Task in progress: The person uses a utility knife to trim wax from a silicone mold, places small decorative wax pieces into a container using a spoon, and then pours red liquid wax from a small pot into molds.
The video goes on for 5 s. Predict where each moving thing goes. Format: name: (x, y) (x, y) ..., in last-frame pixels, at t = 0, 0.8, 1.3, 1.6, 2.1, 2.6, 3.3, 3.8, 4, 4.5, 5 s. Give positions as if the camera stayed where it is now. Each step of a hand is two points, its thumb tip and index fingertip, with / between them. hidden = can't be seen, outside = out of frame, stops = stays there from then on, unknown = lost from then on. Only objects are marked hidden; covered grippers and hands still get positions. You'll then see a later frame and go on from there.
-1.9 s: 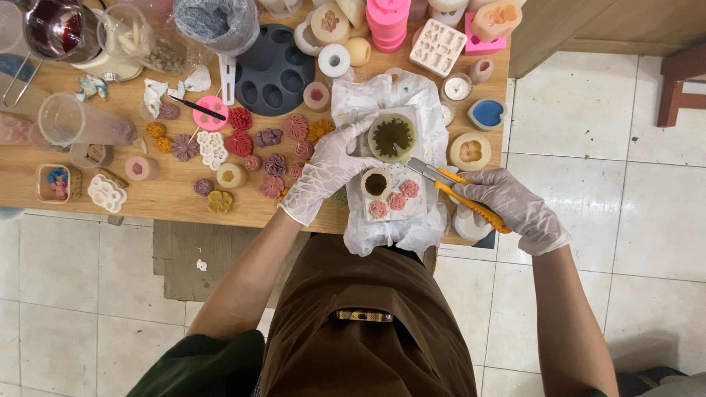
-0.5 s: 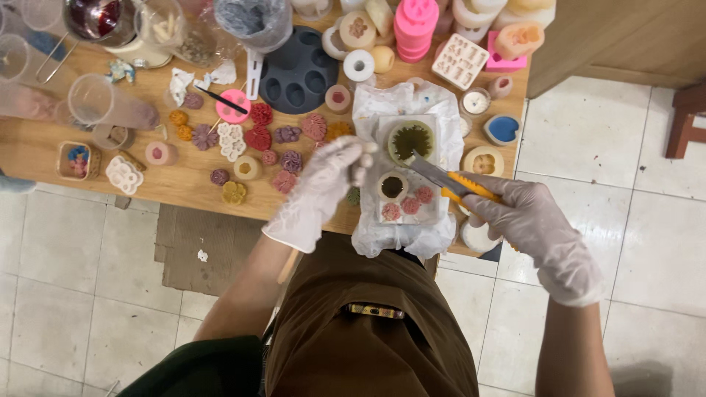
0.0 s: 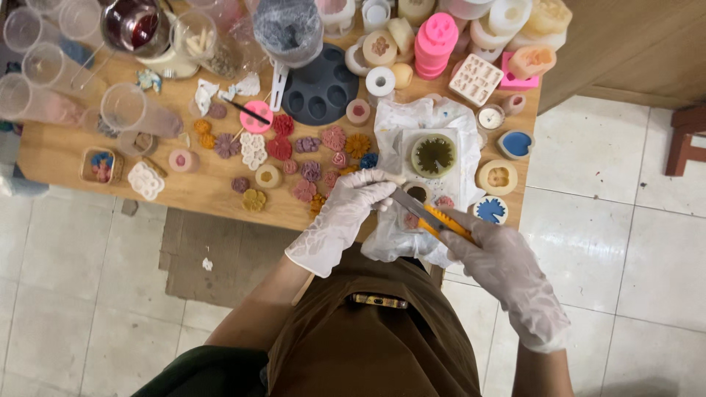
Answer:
yellow utility knife: (432, 218) (366, 218) (362, 199) (368, 198) (373, 200) (374, 203) (376, 212) (373, 210) (375, 211) (374, 213) (328, 185)
left hand: (391, 187)/(398, 181) (381, 166)/(397, 169) (394, 176)/(414, 165) (404, 174)/(421, 165) (400, 178)/(420, 165) (404, 180)/(419, 169) (406, 181)/(420, 171) (406, 182)/(421, 171) (407, 184)/(420, 174) (399, 178)/(412, 170) (335, 114)/(360, 128)
right hand: (443, 240)/(448, 219) (369, 217)/(374, 209) (364, 194)/(374, 190) (365, 195)/(376, 192) (367, 198)/(384, 196) (367, 201)/(382, 197) (375, 211)/(387, 201) (377, 208)/(383, 201) (378, 207)/(383, 202) (373, 211)/(383, 202) (319, 202)/(341, 176)

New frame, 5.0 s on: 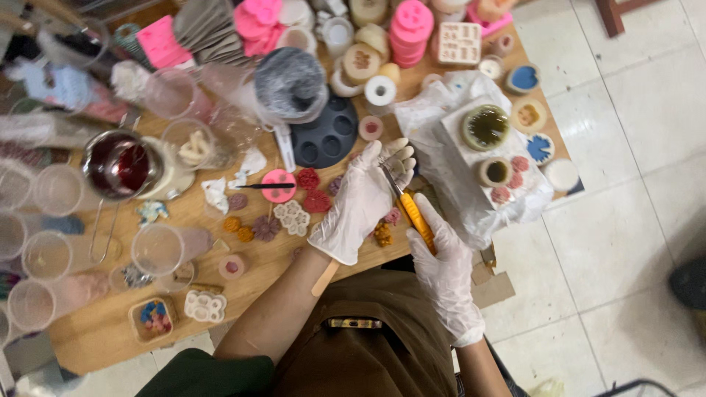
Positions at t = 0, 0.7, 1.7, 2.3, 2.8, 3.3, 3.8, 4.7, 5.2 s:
yellow utility knife: (413, 212) (286, 248) (217, 194) (140, 230) (267, 234) (298, 226) (183, 189) (419, 262) (439, 263)
green wax trimmings: (390, 165) (225, 202) (19, 336) outside outside outside outside (105, 260) (124, 256)
left hand: (372, 144)/(401, 144) (189, 196)/(202, 182) outside outside outside outside outside (77, 257)/(87, 241) (100, 249)/(114, 221)
right hand: (411, 231)/(423, 197) (310, 267)/(281, 232) (222, 201)/(216, 186) (135, 226)/(133, 214) (267, 242)/(270, 226) (297, 223)/(294, 209) (187, 192)/(186, 184) (422, 269)/(419, 256) (443, 273)/(441, 261)

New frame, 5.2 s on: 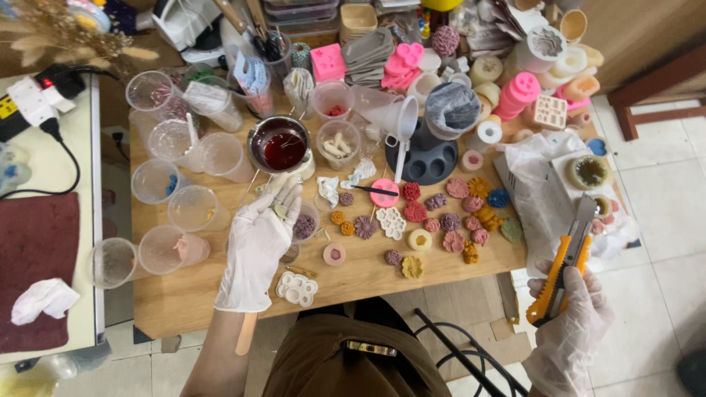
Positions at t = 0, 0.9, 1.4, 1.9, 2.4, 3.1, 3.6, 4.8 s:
yellow utility knife: (565, 262) (586, 249) (486, 170) (392, 168) (278, 165) (190, 163) (221, 164) (155, 253)
clear plastic cup: outside outside outside outside outside outside hidden (127, 210)
green wax trimmings: (280, 210) (254, 210) (149, 324) (104, 353) outside hidden hidden hidden
left hand: (267, 197)/(283, 178) (232, 195)/(252, 177) (104, 326)/(127, 289) (48, 365)/(84, 323) outside outside outside (69, 256)/(70, 249)
right hand: (572, 270)/(564, 262) (594, 257)/(588, 245) (498, 177)/(486, 171) (404, 166)/(395, 164) (284, 174)/(277, 163) (200, 176)/(197, 167) (232, 173)/(231, 166) (179, 261)/(188, 252)

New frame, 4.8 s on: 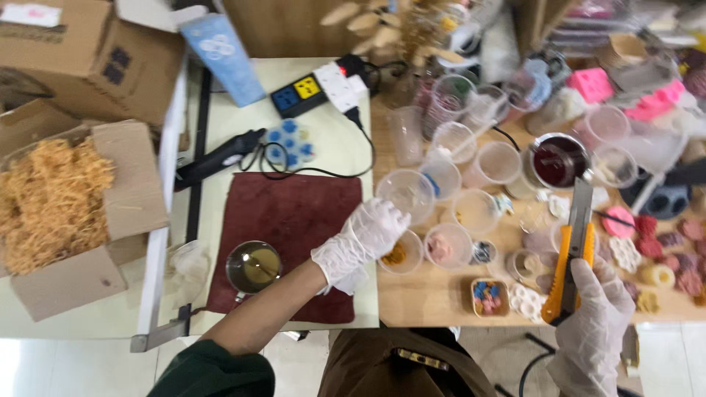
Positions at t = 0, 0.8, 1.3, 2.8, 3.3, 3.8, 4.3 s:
yellow utility knife: (572, 254) (667, 311) outside (683, 191) outside stops
small round cream-yellow silicone mold: (659, 276) (659, 276) (659, 276) (659, 276) outside outside outside
clear plastic cup: (405, 196) (360, 184) (340, 165) stops
left hand: (399, 231)/(400, 225) (405, 206)/(399, 197) (613, 273)/(616, 260) (650, 239)/(642, 223) (605, 267)/(603, 247) outside outside
right hand: (581, 264)/(571, 255) (655, 309)/(637, 291) outside (646, 211)/(673, 185) (688, 226)/(694, 204) outside outside

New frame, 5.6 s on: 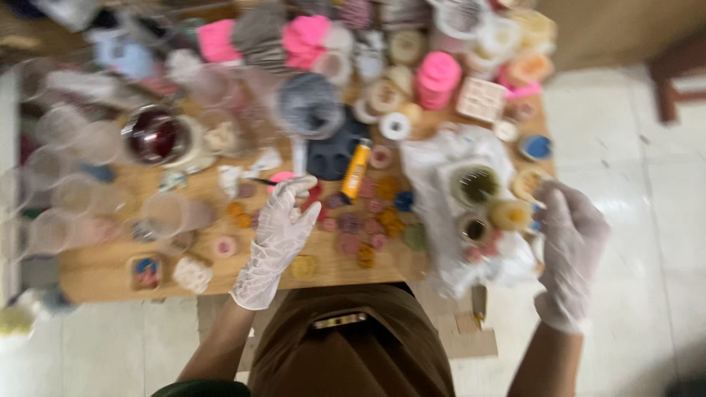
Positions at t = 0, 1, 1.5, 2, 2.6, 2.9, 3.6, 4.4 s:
steel pot of red wax: (153, 136) (174, 131) (172, 131) (140, 112) (345, 134) (446, 158) (483, 160) (497, 174)
small metal spoon: (171, 126) (171, 126) (171, 126) (171, 126) (171, 126) (443, 149) (462, 145) (476, 143)
left hand: (318, 209)/(311, 184) (165, 185)/(142, 175) (155, 182)/(144, 184) (114, 178)/(97, 186) (313, 202)/(293, 194) (408, 220)/(378, 212) (442, 217)/(419, 191) (450, 219)/(433, 198)
right hand: (552, 193)/(543, 188) (311, 220)/(315, 212) (316, 224)/(318, 215) (373, 239)/(376, 228) (546, 203)/(534, 194) (525, 177)/(536, 188) (577, 182)/(576, 195) (596, 183)/(603, 196)

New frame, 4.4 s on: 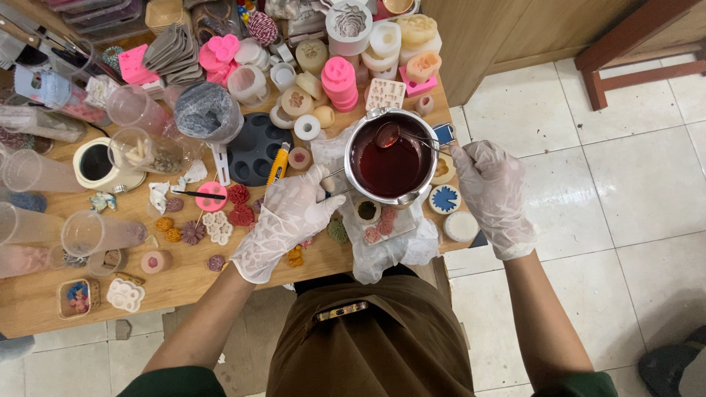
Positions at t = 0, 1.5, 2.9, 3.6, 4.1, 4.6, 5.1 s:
steel pot of red wax: (390, 157) (391, 155) (393, 154) (395, 153) (397, 155) (386, 145) (371, 145)
small metal spoon: (402, 136) (409, 143) (408, 145) (410, 144) (411, 143) (400, 137) (380, 140)
left hand: (341, 201)/(325, 184) (339, 199)/(327, 187) (339, 198)/(331, 178) (341, 197)/(334, 173) (344, 199)/(332, 188) (342, 198)/(322, 193) (334, 204)/(313, 204)
right hand: (454, 150)/(464, 162) (457, 158)/(467, 170) (458, 159)/(468, 170) (459, 156)/(471, 170) (458, 155)/(469, 168) (445, 144)/(457, 155) (438, 150)/(448, 157)

